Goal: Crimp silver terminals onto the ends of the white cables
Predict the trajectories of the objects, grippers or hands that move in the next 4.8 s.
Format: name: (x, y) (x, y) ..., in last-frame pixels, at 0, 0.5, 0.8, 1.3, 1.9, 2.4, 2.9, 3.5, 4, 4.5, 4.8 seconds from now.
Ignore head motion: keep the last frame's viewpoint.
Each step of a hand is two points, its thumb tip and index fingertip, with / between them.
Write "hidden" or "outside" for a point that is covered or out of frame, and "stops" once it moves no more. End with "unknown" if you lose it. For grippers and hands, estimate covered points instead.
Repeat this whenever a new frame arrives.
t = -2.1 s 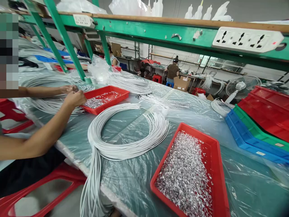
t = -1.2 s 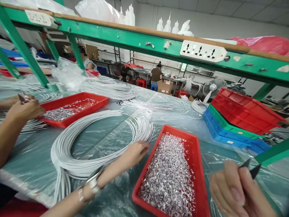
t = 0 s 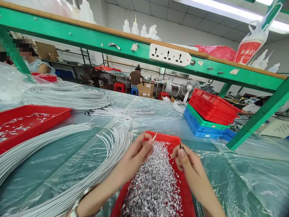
small black snips: (182, 149) (171, 157) (165, 163) (165, 165) (161, 169) (157, 162) (179, 179) (183, 188) (179, 196) (178, 195) (177, 193)
white cable: (153, 139) (160, 155) (162, 159) (164, 165) (163, 170) (153, 171) (158, 177) (160, 181) (161, 187) (161, 190) (162, 191)
left hand: (152, 138)/(153, 144) (159, 156)/(161, 171) (161, 161)/(160, 177) (161, 166)/(165, 176) (155, 175)/(161, 181) (150, 168)/(153, 180) (155, 179)/(157, 195) (158, 183)/(155, 203) (155, 185)/(142, 205) (154, 185)/(155, 205) (153, 189)/(156, 209)
right hand: (177, 148)/(173, 162) (172, 157)/(160, 155) (165, 165)/(157, 153) (166, 165)/(157, 155) (162, 171)/(154, 159) (159, 163)/(151, 158) (160, 181)/(158, 174) (164, 184)/(161, 184) (169, 195)/(162, 193) (171, 198)/(158, 197) (173, 197)/(157, 197)

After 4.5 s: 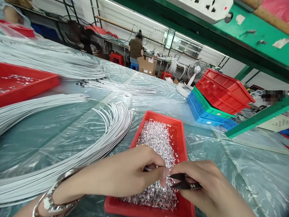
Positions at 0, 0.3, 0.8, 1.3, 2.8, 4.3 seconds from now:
small black snips: (186, 182) (186, 180) (185, 181) (185, 174) (192, 166) (198, 161)
white cable: (168, 175) (169, 176) (168, 182) (166, 181) (169, 174) (172, 147)
left hand: (160, 170)/(160, 189) (159, 174)/(162, 193) (166, 180)/(163, 196) (161, 180)/(163, 191) (168, 176)/(171, 183) (173, 147)/(170, 163)
right hand: (177, 183)/(164, 182) (179, 182)/(164, 183) (180, 182)/(169, 187) (172, 184)/(168, 186) (169, 172)/(174, 180) (176, 150)/(178, 155)

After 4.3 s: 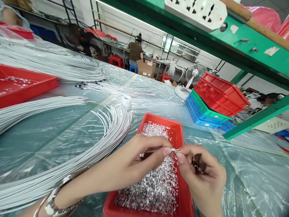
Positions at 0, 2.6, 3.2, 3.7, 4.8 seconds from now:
small black snips: (197, 163) hidden hidden (233, 174) (214, 167)
white cable: (172, 150) hidden hidden (122, 133) (187, 153)

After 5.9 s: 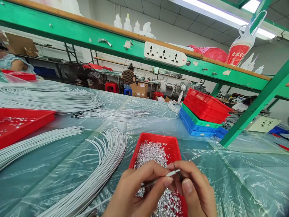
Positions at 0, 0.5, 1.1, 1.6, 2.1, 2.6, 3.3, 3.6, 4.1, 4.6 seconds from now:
small black snips: (180, 175) (181, 175) (176, 177) (182, 179) (181, 181) (188, 161) (192, 192) (189, 182) (185, 178) (178, 173)
white cable: (170, 174) (169, 170) (170, 175) (170, 180) (171, 180) (163, 177) (167, 183) (167, 179) (166, 182) (163, 181)
left hand: (172, 177)/(175, 188) (173, 166)/(167, 194) (172, 170)/(163, 202) (171, 175)/(158, 208) (170, 181)/(165, 207) (166, 171)/(147, 200) (170, 180)/(155, 201) (169, 177)/(160, 200) (165, 183)/(150, 199) (162, 180)/(159, 194)
right hand: (182, 180)/(167, 169) (181, 180)/(168, 167) (175, 178)/(167, 168) (172, 185)/(170, 174) (174, 187)/(168, 184) (173, 164)/(173, 156) (176, 182)/(170, 183) (181, 185)/(170, 186) (173, 185)/(179, 192) (164, 181)/(176, 183)

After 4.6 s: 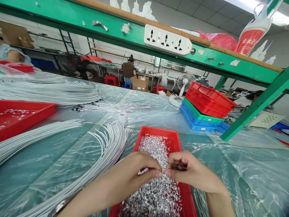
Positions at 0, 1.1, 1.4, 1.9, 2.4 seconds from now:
small black snips: (178, 166) (105, 194) (46, 211) (16, 199) hidden
white cable: (163, 174) (80, 199) (15, 214) outside outside
left hand: (163, 173)/(159, 185) (77, 197)/(68, 215) (7, 214)/outside unknown
right hand: (164, 174)/(177, 175) (78, 195)/(96, 204) (20, 210)/outside outside/(11, 190) unknown

